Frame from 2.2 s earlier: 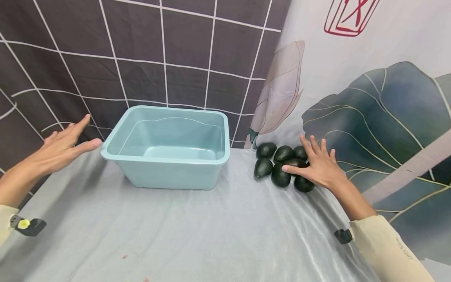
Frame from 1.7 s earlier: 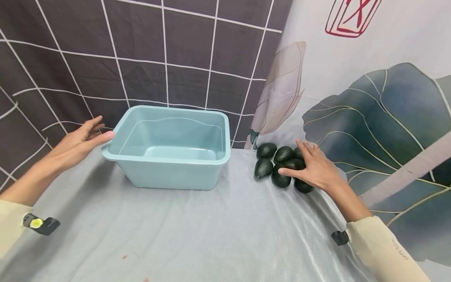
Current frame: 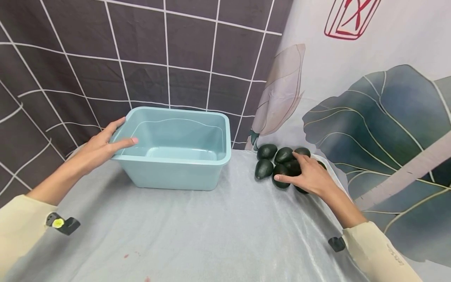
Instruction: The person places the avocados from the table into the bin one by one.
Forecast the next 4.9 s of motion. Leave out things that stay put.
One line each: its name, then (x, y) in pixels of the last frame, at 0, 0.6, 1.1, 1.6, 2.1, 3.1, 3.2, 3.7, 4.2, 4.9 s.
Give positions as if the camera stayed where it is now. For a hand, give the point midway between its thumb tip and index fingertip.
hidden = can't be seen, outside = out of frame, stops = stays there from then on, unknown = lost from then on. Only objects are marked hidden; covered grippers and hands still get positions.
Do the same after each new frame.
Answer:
dark green avocado: (281, 176) (281, 176) (281, 176) (281, 176) (281, 174) (284, 167) (285, 166) (285, 158) (286, 152) (283, 143)
left hand: (129, 126) (130, 132) (130, 136) stops
right hand: (289, 164) (285, 173) (284, 179) (283, 179) (283, 174) (287, 169) (288, 168) (290, 159) (290, 153) (287, 145)

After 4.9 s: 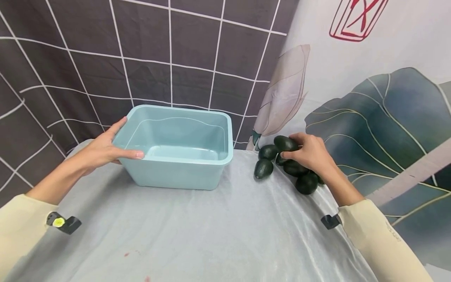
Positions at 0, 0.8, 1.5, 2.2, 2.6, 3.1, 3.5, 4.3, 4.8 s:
dark green avocado: (285, 144) (272, 131) (262, 124) (250, 118) (243, 115) (232, 113) (222, 116) (212, 158) (212, 158)
right hand: (289, 146) (275, 133) (264, 127) (253, 120) (246, 117) (234, 115) (224, 116) (217, 121) (224, 121)

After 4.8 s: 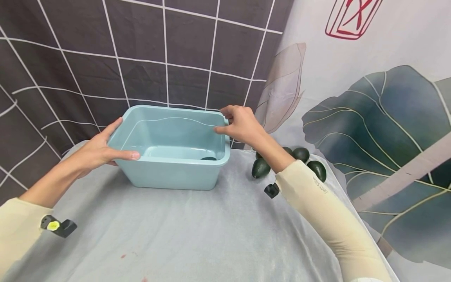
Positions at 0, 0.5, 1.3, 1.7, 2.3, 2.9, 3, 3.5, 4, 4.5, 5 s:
right hand: (220, 121) (228, 119) (240, 125) (245, 130) (252, 138) (257, 146) (257, 147) (260, 151) (261, 157) (264, 160) (262, 166)

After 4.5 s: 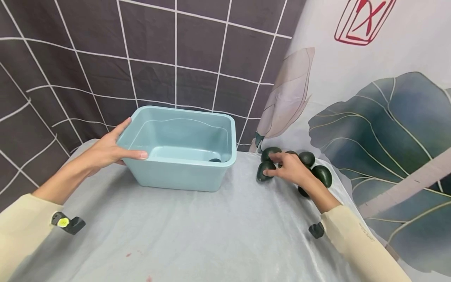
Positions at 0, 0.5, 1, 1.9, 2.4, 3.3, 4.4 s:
dark green avocado: (266, 172) (266, 172) (266, 171) (262, 169) (263, 163) (261, 150) (259, 140)
right hand: (269, 163) (268, 169) (270, 171) (266, 170) (269, 163) (266, 151) (264, 142)

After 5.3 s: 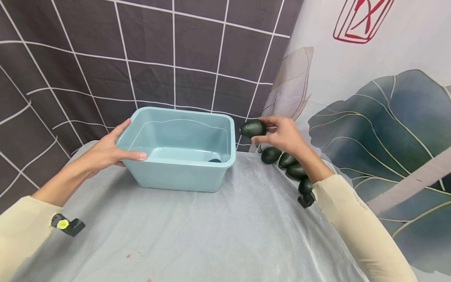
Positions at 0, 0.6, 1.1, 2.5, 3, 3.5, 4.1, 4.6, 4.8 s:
dark green avocado: (253, 128) (249, 122) (244, 120) (225, 118) (219, 120) (215, 123) (206, 155) stops
right hand: (258, 130) (254, 123) (249, 120) (230, 118) (224, 120) (220, 122) (227, 122) (235, 122) (238, 123)

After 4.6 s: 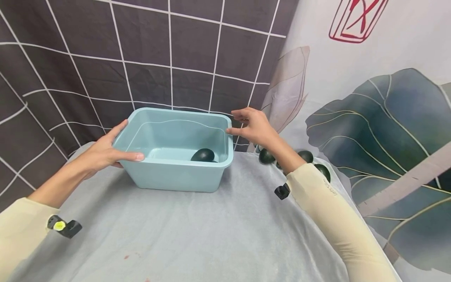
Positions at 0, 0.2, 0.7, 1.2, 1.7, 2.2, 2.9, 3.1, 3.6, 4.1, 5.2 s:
right hand: (232, 122) (235, 123) (242, 125) (248, 129) (253, 133) (257, 135) (264, 139) (267, 141) (273, 146) (282, 148) (300, 158)

